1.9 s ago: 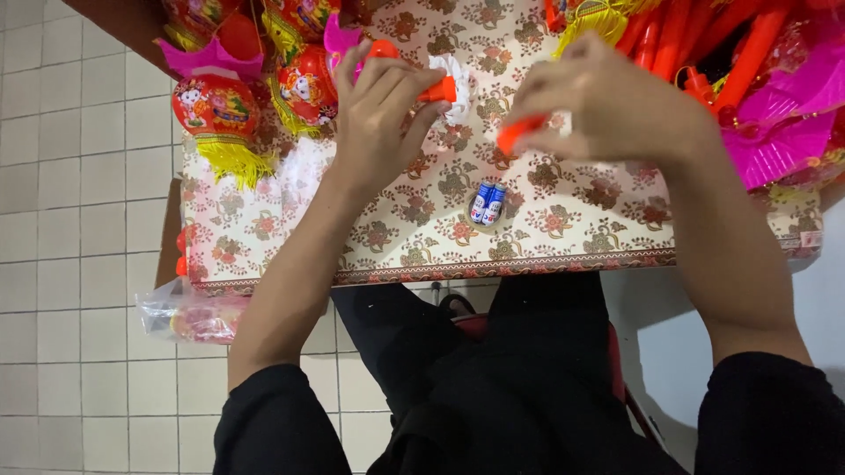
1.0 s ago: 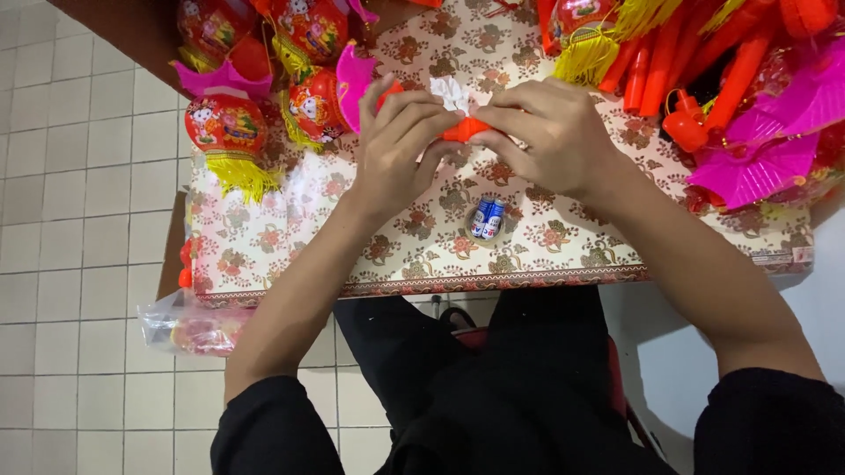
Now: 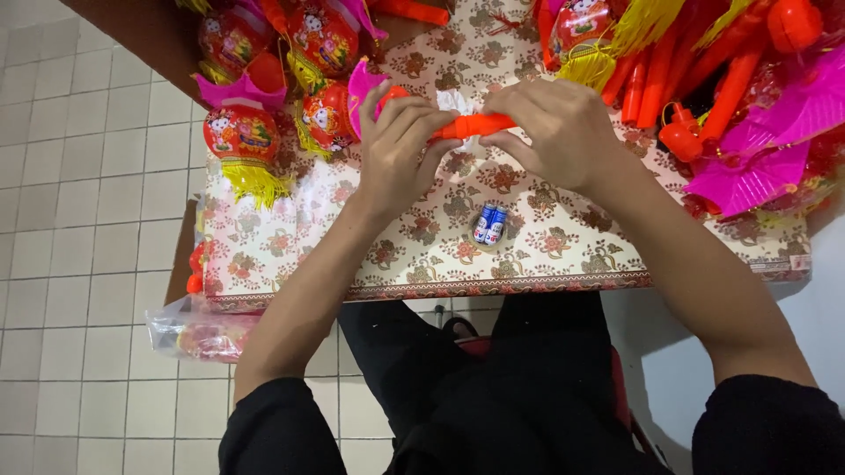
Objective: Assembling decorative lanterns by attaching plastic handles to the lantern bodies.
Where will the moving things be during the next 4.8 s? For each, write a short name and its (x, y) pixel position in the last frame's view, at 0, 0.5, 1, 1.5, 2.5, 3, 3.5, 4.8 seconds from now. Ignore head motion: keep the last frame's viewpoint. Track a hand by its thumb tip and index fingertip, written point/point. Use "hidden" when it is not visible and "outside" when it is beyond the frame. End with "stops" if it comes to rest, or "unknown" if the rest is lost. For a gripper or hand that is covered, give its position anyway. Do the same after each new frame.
red lantern with pink roof and yellow tassel: (330, 115) (330, 115) (330, 115) (330, 115) (342, 107) (352, 95) (391, 104) (437, 118)
red plastic tube handle: (494, 123) (487, 118) (485, 123) (488, 127) (504, 71) (492, 77) (485, 83) (513, 69)
left hand: (461, 133)/(453, 119) (460, 133)/(450, 115) (459, 134)/(449, 116) (463, 136)/(454, 120) (336, 86)/(344, 86) (380, 110)/(347, 70) (350, 75)/(377, 63) (445, 117)/(445, 103)
right hand: (477, 138)/(486, 111) (484, 129)/(489, 101) (491, 120)/(493, 97) (493, 128)/(494, 104) (526, 66)/(517, 71) (510, 100)/(502, 88) (491, 125)/(483, 100) (452, 145)/(445, 134)

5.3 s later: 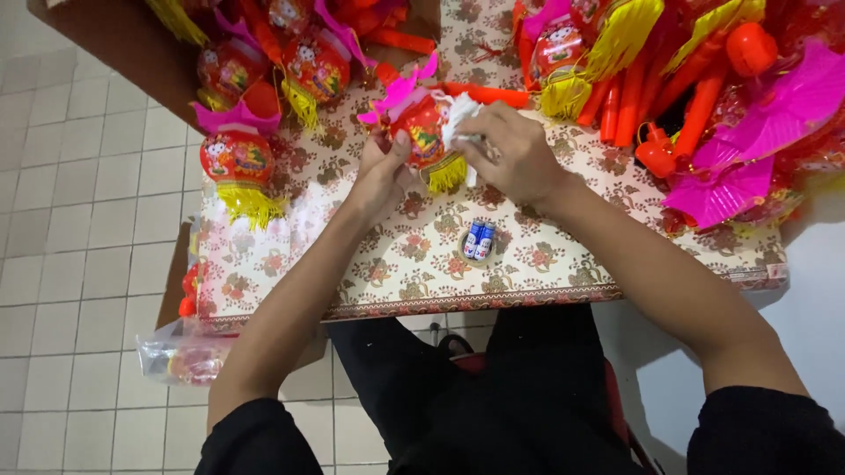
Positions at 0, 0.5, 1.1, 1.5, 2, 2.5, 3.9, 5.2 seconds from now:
red lantern with pink roof and yellow tassel: (422, 131) (431, 133) (428, 133) (424, 127) (417, 126) (436, 141) (439, 148) (409, 121)
crumpled white tissue: (461, 121) (464, 110) (454, 121) (468, 111) (439, 129) (454, 103) (469, 124) (453, 108)
left hand: (405, 133)/(407, 114) (432, 159)/(420, 114) (427, 150)/(422, 128) (414, 140)/(412, 120) (420, 144)/(422, 111) (443, 169)/(436, 133) (418, 175)/(433, 156) (374, 127)/(399, 107)
right hand: (453, 143)/(453, 132) (458, 133)/(460, 119) (457, 139)/(448, 127) (469, 129)/(472, 127) (448, 165)/(449, 152) (465, 136)/(450, 108) (480, 171)/(460, 129) (454, 190)/(447, 140)

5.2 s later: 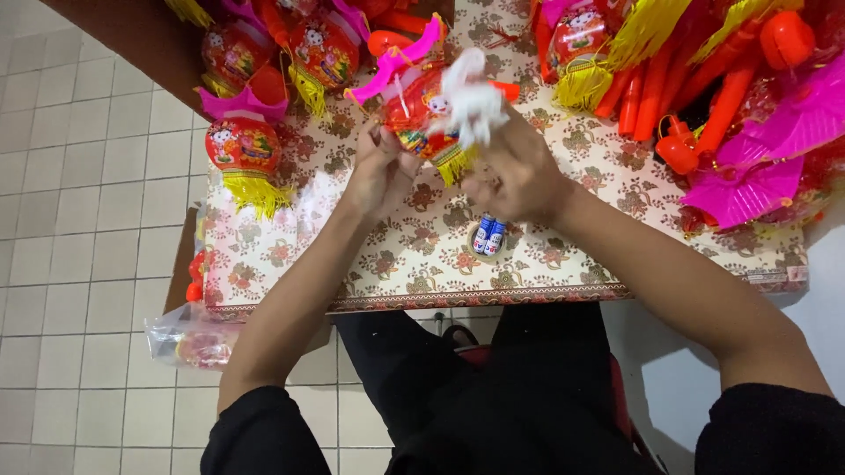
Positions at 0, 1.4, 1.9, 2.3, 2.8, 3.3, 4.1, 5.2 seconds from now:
red lantern with pink roof and yellow tassel: (422, 112) (452, 129) (450, 125) (438, 113) (437, 134) (451, 139) (477, 155) (358, 138)
crumpled white tissue: (471, 100) (497, 99) (517, 90) (474, 135) (480, 131) (475, 142) (545, 113) (500, 155)
left hand: (386, 118)/(412, 97) (457, 170)/(433, 100) (455, 163)/(432, 97) (446, 153)/(410, 88) (463, 163)/(437, 106) (466, 168)/(446, 127) (453, 166)/(464, 127) (309, 121)/(352, 114)
right hand: (467, 185)/(461, 133) (518, 123)/(491, 117) (549, 97)/(537, 102) (485, 151)/(491, 160) (477, 155)/(477, 153) (484, 148)/(474, 150) (534, 77)/(544, 68) (504, 93)/(498, 82)

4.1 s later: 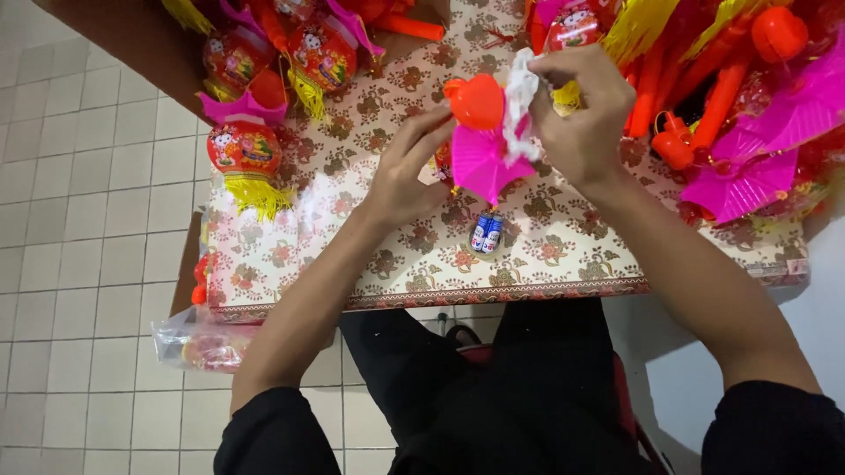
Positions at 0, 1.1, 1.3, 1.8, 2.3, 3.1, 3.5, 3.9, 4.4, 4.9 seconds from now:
red lantern with pink roof and yellow tassel: (471, 152) (353, 137) (356, 147) (385, 119) (376, 115) (415, 139) (414, 139) (396, 131) (367, 120) (311, 99)
red plastic tube handle: hidden (452, 85) (452, 85) (486, 83) (464, 114) hidden hidden (454, 130) (452, 125) (414, 109)
crumpled white tissue: (522, 103) (483, 147) (473, 166) (473, 166) (473, 166) (471, 168) (476, 163) (473, 152) (502, 158) (443, 147)
left hand: (449, 164)/(458, 124) (304, 121)/(347, 114) (307, 115)/(361, 97) (332, 102)/(393, 77) (317, 96)/(391, 79) (370, 104)/(427, 115) (367, 114)/(418, 112) (349, 112)/(394, 107) (307, 88)/(372, 70) (261, 76)/(343, 49)
right hand: (526, 73)/(535, 64) (497, 90)/(490, 79) (458, 111)/(462, 50) (484, 83)/(495, 59) (462, 129)/(464, 86) (480, 165)/(462, 149) (463, 151)/(474, 176) (462, 150)/(466, 163) (483, 113)/(493, 163) (481, 99)/(464, 72)

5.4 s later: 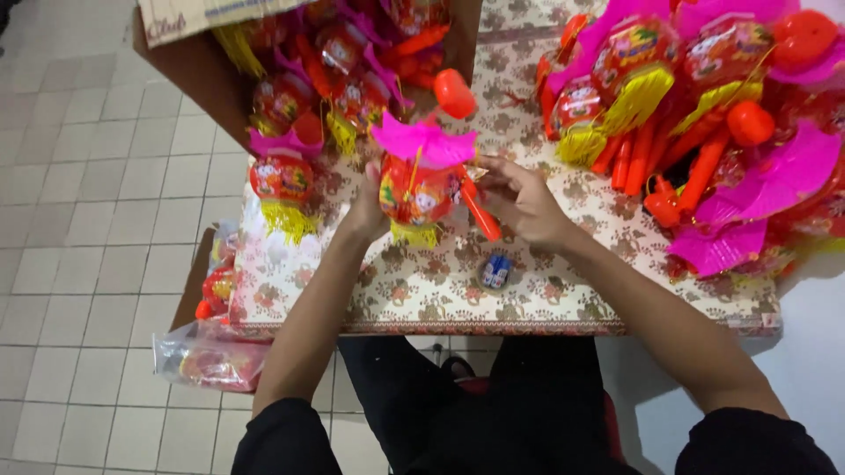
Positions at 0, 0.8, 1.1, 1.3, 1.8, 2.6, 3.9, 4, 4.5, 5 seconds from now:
red lantern with pink roof and yellow tassel: (417, 187) (473, 144) (586, 156) (644, 164) (643, 172) (614, 185) (603, 184) stops
red plastic tube handle: (478, 211) (534, 146) (628, 199) (679, 204) (718, 172) hidden (627, 235) stops
crumpled white tissue: (458, 189) (458, 189) (458, 189) (458, 189) (458, 189) (458, 189) (458, 189) (458, 189) (483, 183) (511, 175)
red lantern with pink roof and yellow tassel: (281, 178) (281, 178) (281, 178) (281, 178) (281, 178) (281, 178) (286, 175) (290, 182) (285, 223) (254, 214)
left hand: (371, 158)/(431, 148) (437, 142)/(448, 120) (578, 181)/(565, 121) (657, 196)/(621, 132) (659, 201)/(625, 144) (629, 210)/(597, 138) (317, 186)/(255, 164) (318, 188)/(262, 175) (259, 243)/(244, 201) (203, 231)/(226, 195)
right hand: (479, 201)/(476, 158) (526, 169)/(544, 121) (618, 196)/(636, 154) (675, 202)/(696, 169) (682, 196)/(707, 170) (644, 200)/(664, 183) (442, 254)/(452, 228) (446, 241)/(459, 214) (374, 259)/(378, 151) (392, 195)/(403, 189)

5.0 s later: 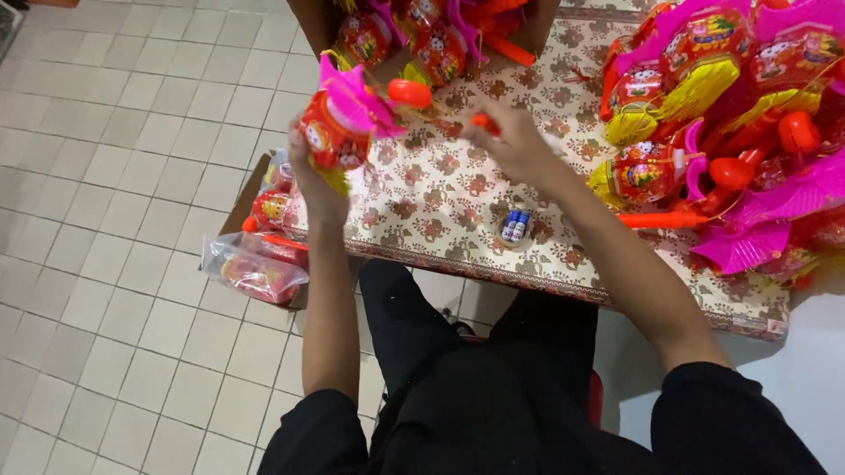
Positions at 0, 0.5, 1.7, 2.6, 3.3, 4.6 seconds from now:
crumpled white tissue: (563, 146) (595, 142) (603, 146) (603, 146) (603, 146) hidden
red lantern with pink roof and yellow tassel: (335, 131) (348, 132) (370, 131) stops
red plastic tube handle: (486, 124) (502, 143) (514, 155) (508, 139) (511, 137) (538, 120)
left hand: (295, 134)/(314, 111) (332, 124)/(320, 112) (489, 168)/(484, 151) (496, 149)/(498, 119) (500, 148)/(499, 125) (496, 138)/(493, 126)
right hand: (456, 136)/(464, 137) (498, 153)/(495, 140) (507, 154)/(522, 152) (513, 148)/(522, 133) (505, 149)/(516, 126) (528, 124)/(536, 96)

